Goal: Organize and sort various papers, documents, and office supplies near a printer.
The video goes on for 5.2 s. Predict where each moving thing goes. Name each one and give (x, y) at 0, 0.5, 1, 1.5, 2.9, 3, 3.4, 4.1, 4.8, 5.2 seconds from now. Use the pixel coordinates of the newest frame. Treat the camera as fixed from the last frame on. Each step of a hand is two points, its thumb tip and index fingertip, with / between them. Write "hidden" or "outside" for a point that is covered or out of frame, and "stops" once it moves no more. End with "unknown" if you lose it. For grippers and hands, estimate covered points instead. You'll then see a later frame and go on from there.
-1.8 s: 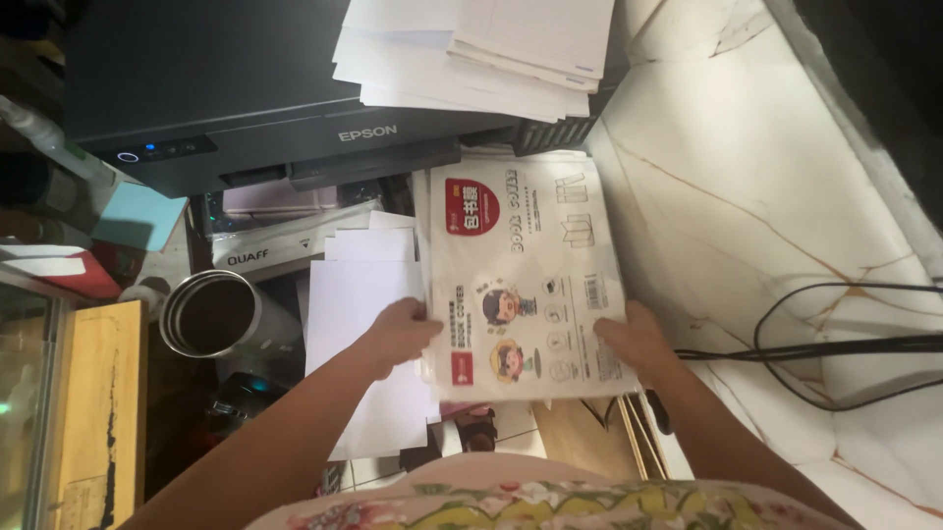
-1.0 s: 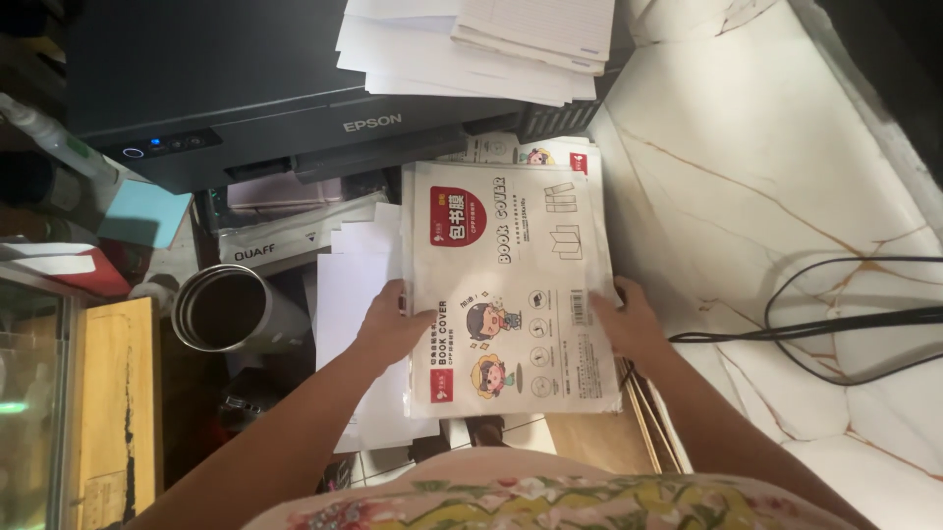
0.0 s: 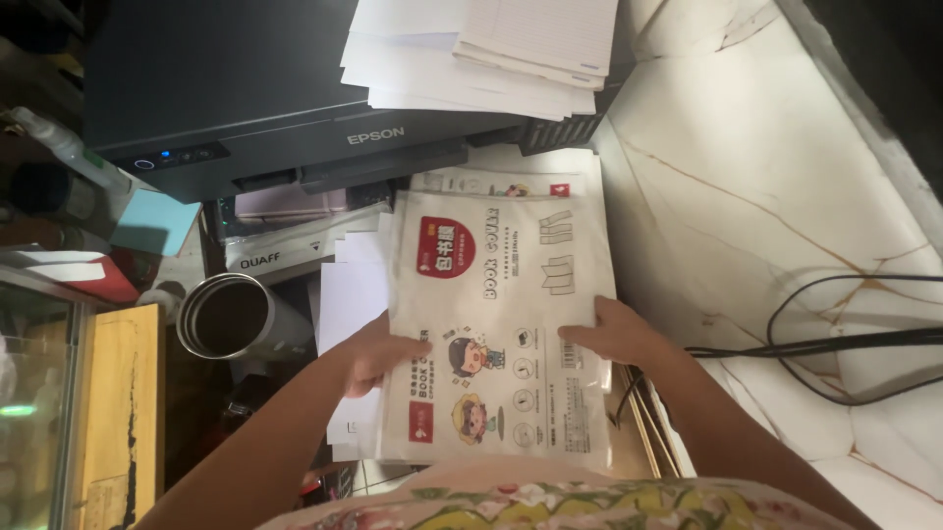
packs of book cover film: (501, 324) (510, 338) (559, 302) (584, 128) (393, 44) (373, 36) (270, 79) (317, 59) (278, 70) (278, 36)
left hand: (432, 348)/(427, 322) (432, 368)/(440, 348) (460, 364)/(467, 343) (444, 223)/(447, 198) (221, 93)/(221, 40) (181, 68)/(180, 6) (202, 105)/(196, 79) (196, 131)/(224, 181) outside unknown
right hand: (564, 332)/(568, 320) (588, 340)/(569, 329) (638, 365)/(621, 346) (671, 229)/(657, 196) (582, 184)/(536, 145) (567, 188)/(522, 149) (616, 175)/(514, 157) (469, 91)/(449, 72) (426, 69)/(419, 48) (423, 32)/(437, 0)

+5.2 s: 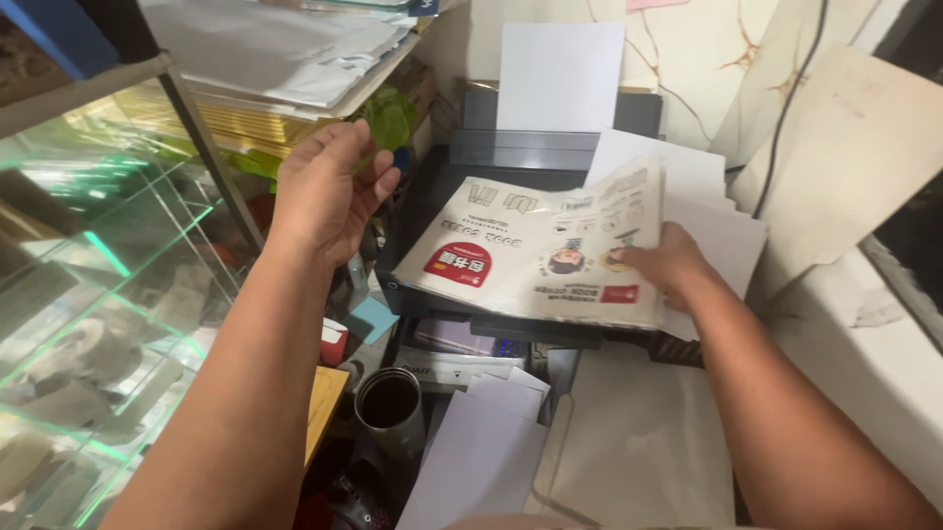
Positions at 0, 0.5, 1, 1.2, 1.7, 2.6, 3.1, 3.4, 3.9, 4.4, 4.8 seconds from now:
packs of book cover film: (538, 247) (548, 258) (479, 267) stops
stack of plastic-wrapped white paper: (280, 52) (280, 52) (280, 52) (280, 52) (258, 36) (277, 56) (250, 52) (248, 47) (256, 54) (269, 37) (317, 54)
left hand: (360, 125)/(361, 130) (358, 119)/(329, 93) (343, 127)/(304, 70) (313, 90)/(297, 85) (270, 65)/(252, 67) (282, 143)/(246, 115) (264, 129)/(219, 85) (259, 127)/(228, 63) (266, 124)/(223, 101) (283, 130)/(237, 125) (229, 105)/(232, 109)
right hand: (614, 256)/(626, 241) (619, 279)/(667, 247) (443, 150)/(432, 150) (382, 107)/(374, 111) (362, 71)/(363, 88) (373, 76)/(368, 78) (351, 73)/(352, 87) (348, 52)/(344, 62) (318, 37)/(313, 52) (330, 37)/(332, 41) (419, 66)/(413, 57)

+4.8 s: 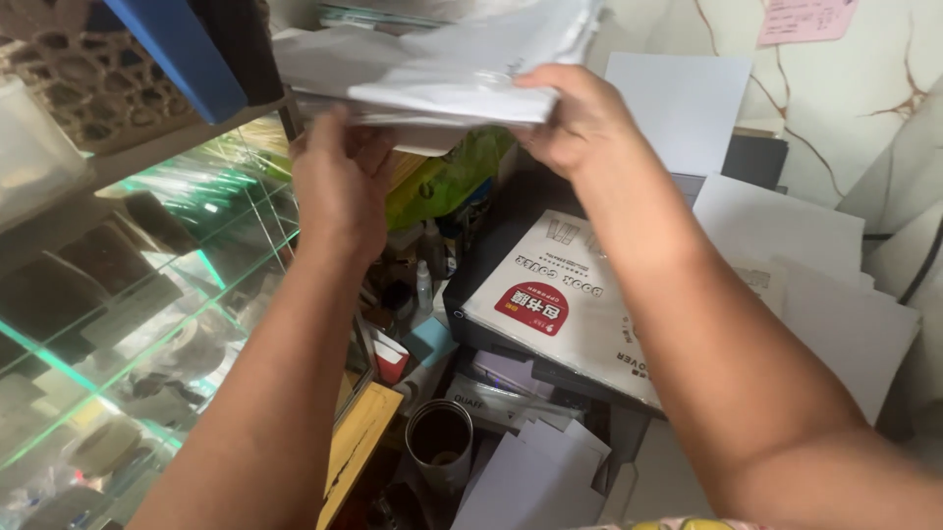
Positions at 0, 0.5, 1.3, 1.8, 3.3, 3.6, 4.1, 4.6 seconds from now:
stack of plastic-wrapped white paper: (435, 66) (602, 146) (645, 288) (640, 295) (695, 234) (637, 155) (463, 100) (397, 92)
left hand: (341, 112)/(342, 115) (416, 100)/(461, 115) (519, 269)/(526, 278) (534, 284)/(513, 303) (626, 222)/(581, 164) (522, 133)/(479, 95) (425, 114)/(378, 110) (473, 181)/(378, 112)
right hand: (524, 75)/(517, 66) (768, 182)/(746, 199) (758, 333)/(754, 307) (739, 325)/(778, 326) (796, 319)/(782, 301) (734, 215)/(721, 188) (561, 107)/(563, 89) (452, 83)/(451, 95)

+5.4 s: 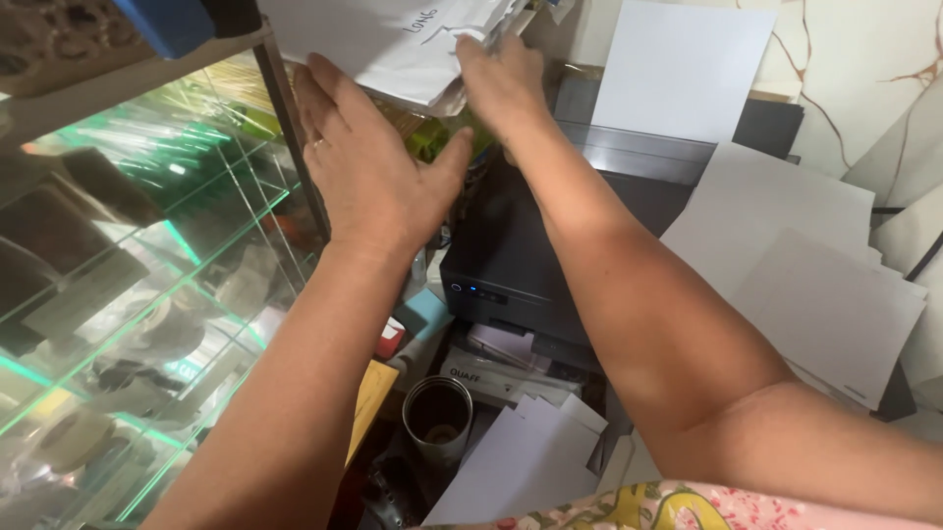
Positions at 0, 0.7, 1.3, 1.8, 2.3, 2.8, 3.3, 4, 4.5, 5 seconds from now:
stack of plastic-wrapped white paper: (383, 37) hidden hidden hidden hidden hidden hidden (448, 50) stops
bundle of cream file folders: (728, 506) (728, 506) (758, 525) outside outside (929, 457) (845, 407) (715, 300) (761, 264) (812, 218)
left hand: (462, 131)/(304, 51) (633, 449)/(635, 408) (664, 479)/(635, 458) (660, 505)/(647, 463) outside/(664, 498) (687, 446)/(691, 422) (672, 396)/(664, 375) (604, 338)/(595, 297) (620, 288)/(605, 244) (630, 229)/(592, 181)
right hand: (464, 32)/(493, 36) (756, 526)/outside outside outside outside outside (903, 494)/(941, 443) (860, 427)/(827, 405) (882, 394)/(842, 369) (836, 386)/(752, 350)

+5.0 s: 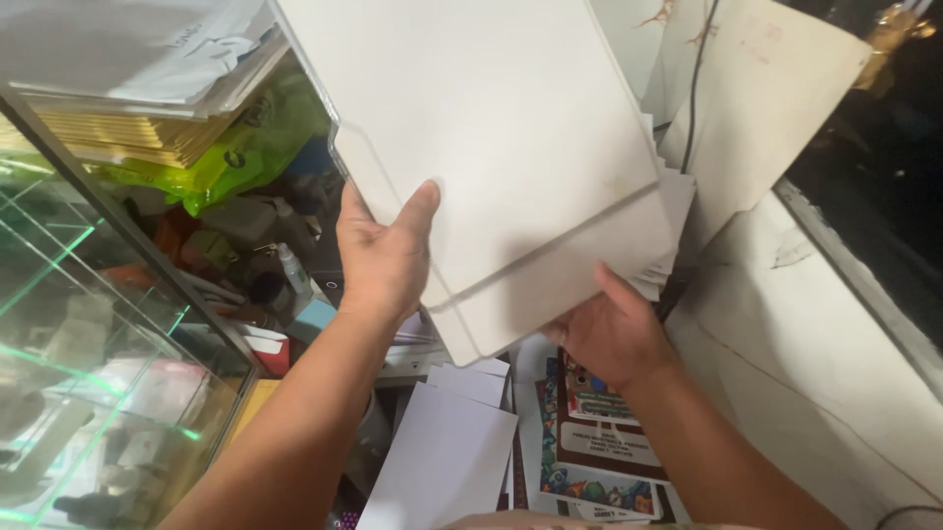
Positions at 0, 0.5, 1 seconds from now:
bundle of cream file folders: (486, 147) (319, 51) outside
left hand: (425, 187)/(393, 158) (199, 63)/(166, 50) (49, 22)/(86, 37)
right hand: (601, 266)/(554, 260) (436, 80)/(430, 47) outside

